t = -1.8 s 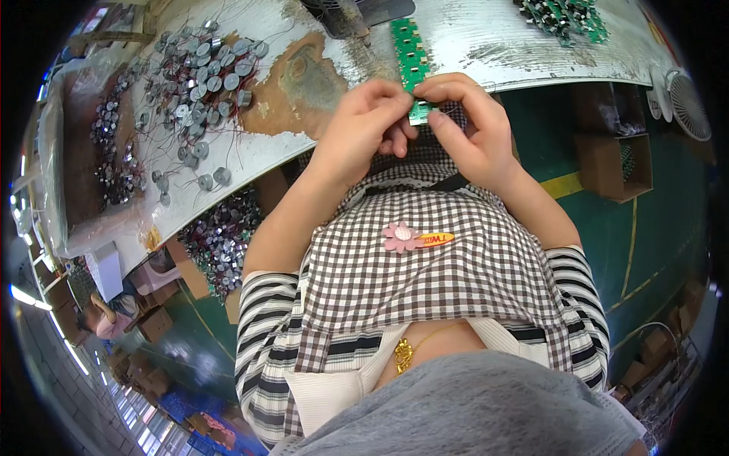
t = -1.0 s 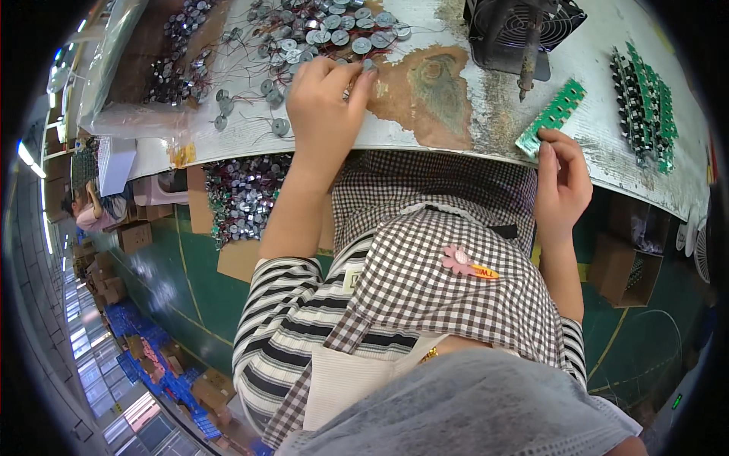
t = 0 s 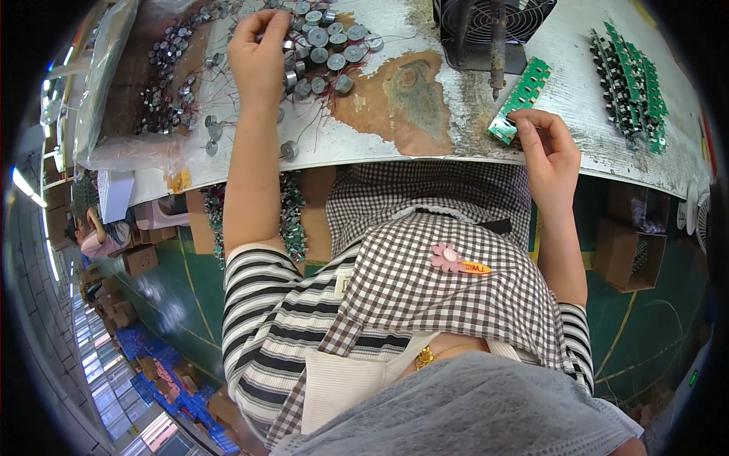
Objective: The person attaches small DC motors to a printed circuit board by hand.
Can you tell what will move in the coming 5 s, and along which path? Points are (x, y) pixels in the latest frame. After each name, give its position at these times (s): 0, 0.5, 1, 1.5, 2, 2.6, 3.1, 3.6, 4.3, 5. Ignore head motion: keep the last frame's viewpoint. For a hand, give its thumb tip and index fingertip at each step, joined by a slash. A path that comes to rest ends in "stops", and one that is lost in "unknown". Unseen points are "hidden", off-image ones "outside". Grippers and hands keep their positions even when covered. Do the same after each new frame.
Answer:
green circuit board strip: (519, 100) (515, 100) (518, 100) (528, 94) (534, 86) (531, 84) (529, 89) (524, 83) (531, 106) (525, 110)
thin solder wire: hidden hidden hidden hidden (511, 123) (504, 117) (501, 123) (499, 111) (522, 123) (514, 122)
small silver wired motor: hidden hidden hidden hidden (432, 171) (436, 168) (438, 171) (435, 164) (439, 169) (441, 65)
left hand: (286, 18)/(287, 15) (230, 2)/outside (353, 28)/(356, 15) (330, 16)/(357, 5) (462, 106)/(460, 109) (485, 110)/(482, 108) (483, 116)/(480, 115) (482, 103)/(477, 103) (491, 132)/(484, 121) (337, 32)/(327, 36)
right hand: (521, 121)/(518, 117) (514, 121)/(513, 117) (516, 120)/(516, 117) (527, 127)/(529, 124) (513, 127)/(524, 128) (513, 126)/(524, 128) (509, 132)/(520, 134) (505, 121)/(517, 125) (532, 129)/(536, 130) (524, 126)/(524, 129)

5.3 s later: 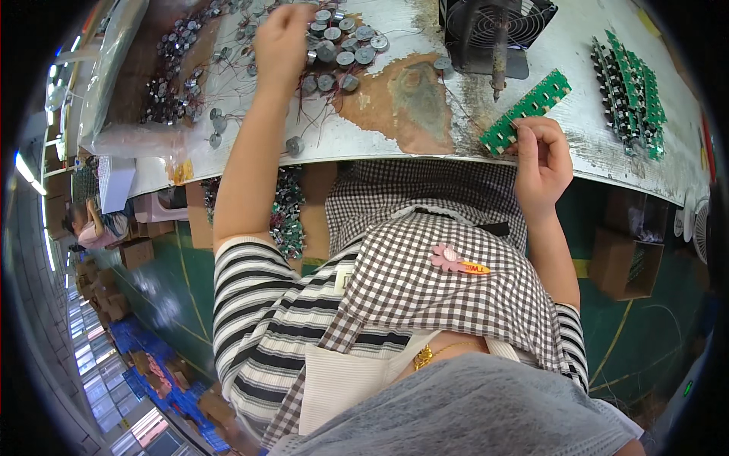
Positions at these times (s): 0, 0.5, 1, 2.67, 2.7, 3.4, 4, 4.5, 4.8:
green circuit board strip: (525, 112) (525, 112) (528, 110) (524, 102) (524, 101) (522, 100) (517, 114) (519, 114) (509, 110)
thin solder wire: (513, 124) (512, 124) (517, 131) (501, 117) (502, 117) (500, 115) (520, 115) (515, 123) (495, 123)
small silver wired motor: hidden hidden hidden (448, 160) (448, 160) (442, 115) (434, 74) stops
left hand: (304, 10)/(308, 11) (278, 10)/(260, 16) (308, 15)/(322, 9) (481, 104)/(473, 106) (481, 106)/(474, 107) (484, 112)/(478, 109) (389, 14)/outside outside (457, 109)/(455, 110)
right hand: (524, 129)/(524, 131) (520, 128)/(522, 132) (520, 136)/(526, 134) (509, 128)/(518, 129) (509, 128)/(518, 129) (505, 124)/(514, 127) (528, 123)/(528, 125) (521, 131)/(527, 131) (505, 135)/(511, 132)

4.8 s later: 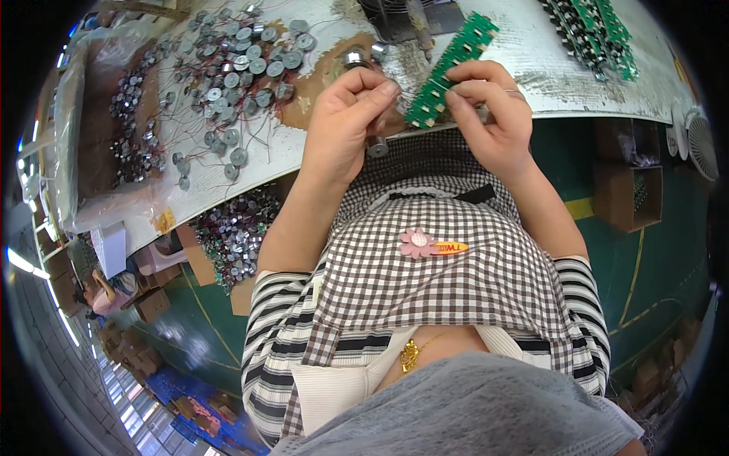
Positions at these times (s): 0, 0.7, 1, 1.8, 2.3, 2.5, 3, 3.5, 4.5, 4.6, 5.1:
green circuit board strip: (451, 68) (451, 69) (446, 57) (448, 62) (452, 68) (457, 75) (448, 73) (440, 79) (445, 82) (437, 84) (447, 79)
thin solder wire: (440, 87) (442, 81) (440, 68) (438, 69) (446, 73) (468, 64) (458, 64) (459, 94) (447, 85) (442, 94) (447, 81)
small silver wired motor: (377, 147) hidden hidden hidden hidden hidden hidden (358, 48) stops
left hand: (392, 85)/(393, 85) (420, 80)/(420, 80) (420, 71)/(420, 68) (421, 74)/(421, 74) (430, 88)/(423, 85) (432, 93)/(426, 89) (415, 83)/(405, 73) (286, 40)/(280, 34) (333, 55)/(343, 56) (390, 77)/(392, 79) (423, 78)/(419, 74)
right hand: (454, 96)/(459, 91) (457, 90)/(465, 86) (453, 78)/(458, 74) (449, 80)/(454, 75) (457, 79)/(467, 74) (476, 71)/(481, 69) (465, 72)/(473, 72) (463, 96)/(477, 96) (453, 96)/(466, 91) (451, 100)/(465, 95) (460, 92)/(469, 86)

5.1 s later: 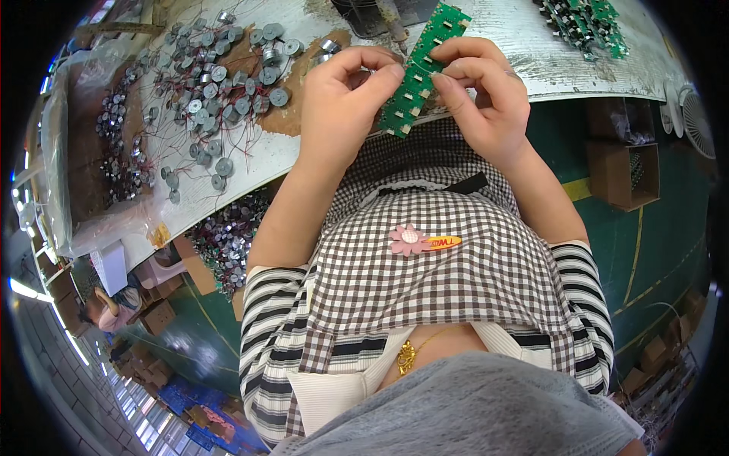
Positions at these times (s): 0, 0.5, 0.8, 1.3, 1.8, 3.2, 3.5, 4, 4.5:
green circuit board strip: (424, 68) (418, 58) (422, 66) (422, 62) (425, 64) hidden (420, 84) (409, 86) (412, 82)
thin solder wire: (424, 71) (417, 60) (421, 69) (418, 61) (421, 69) hidden (440, 63) (415, 75) (417, 71)
left hand: (399, 70)/(395, 67) (393, 60)/(393, 56) (397, 70)/(399, 66) (402, 71)/(400, 67) (404, 78)/(400, 76) (231, 38)/(225, 36) (206, 30)/(214, 28) (365, 79)/(372, 82) (392, 63)/(392, 72)
right hand: (438, 81)/(447, 74) (433, 72)/(437, 64) stops

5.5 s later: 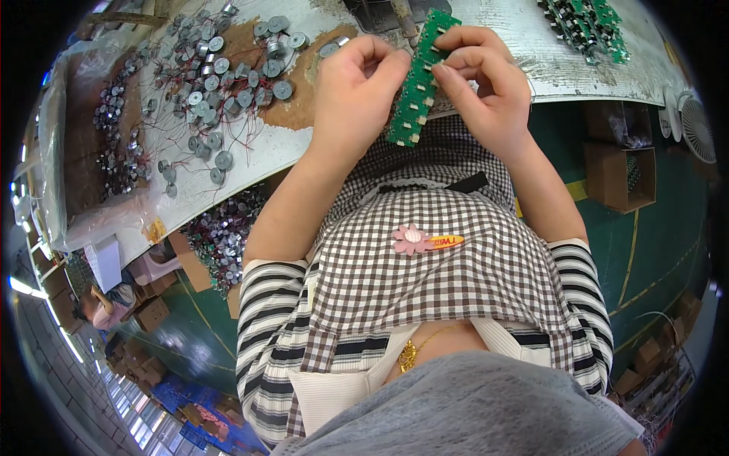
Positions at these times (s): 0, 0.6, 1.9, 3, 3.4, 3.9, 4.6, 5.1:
green circuit board strip: (421, 76) (423, 79) (416, 92) (421, 89) (418, 89) stops
thin solder wire: (426, 63) (425, 61) (440, 50) (449, 48) (439, 49) (438, 72) (424, 57) (427, 59)
small silver wired motor: hidden hidden hidden (289, 106) (271, 121) hidden hidden hidden
left hand: (404, 55)/(403, 68) (407, 64)/(402, 72) (236, 47)/(241, 36) (244, 74)/(252, 66) (367, 77)/(365, 74) (395, 71)/(392, 73) (404, 56)/(404, 57) (405, 59)/(402, 65)
right hand: (441, 72)/(445, 65) (438, 71)/(442, 64) (451, 56)/(455, 55) (462, 55)/(461, 52) (451, 57)/(452, 54) (451, 81)/(455, 76) (437, 67)/(444, 60) (438, 67)/(441, 61)

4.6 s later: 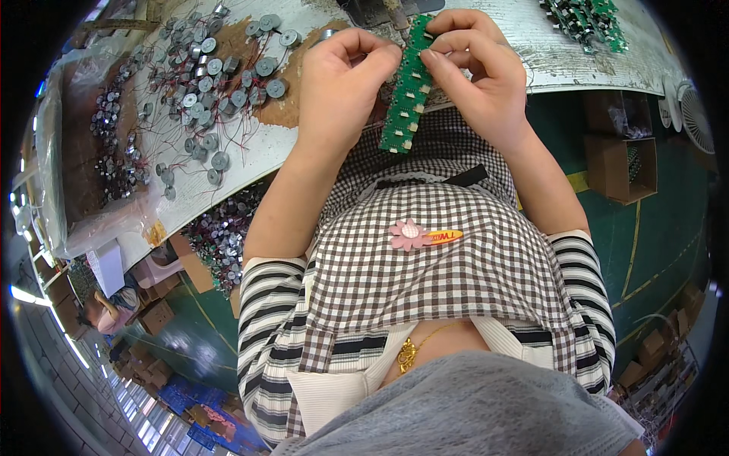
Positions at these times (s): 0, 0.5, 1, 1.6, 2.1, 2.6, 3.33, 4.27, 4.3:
thin solder wire: (418, 49) (422, 51) (430, 63) (420, 49) (435, 55) (432, 47) stops
small silver wired motor: hidden hidden hidden hidden (351, 115) (315, 80) stops
small silver wired motor: hidden hidden hidden hidden hidden hidden (222, 53) (317, 80) (317, 80)
left hand: (397, 49)/(398, 50) (399, 52)/(396, 58) (401, 58)/(398, 63) (404, 55)/(399, 55) (381, 55)/(377, 50) (225, 14)/(220, 16) (201, 26)/(204, 26) (304, 57)/(301, 54) (317, 60)/(318, 57)
right hand: (431, 58)/(438, 51) (432, 59)/(436, 53) (438, 66)/(442, 59) (433, 58)/(434, 50) (440, 59)/(445, 55) (443, 52)/(447, 50) stops

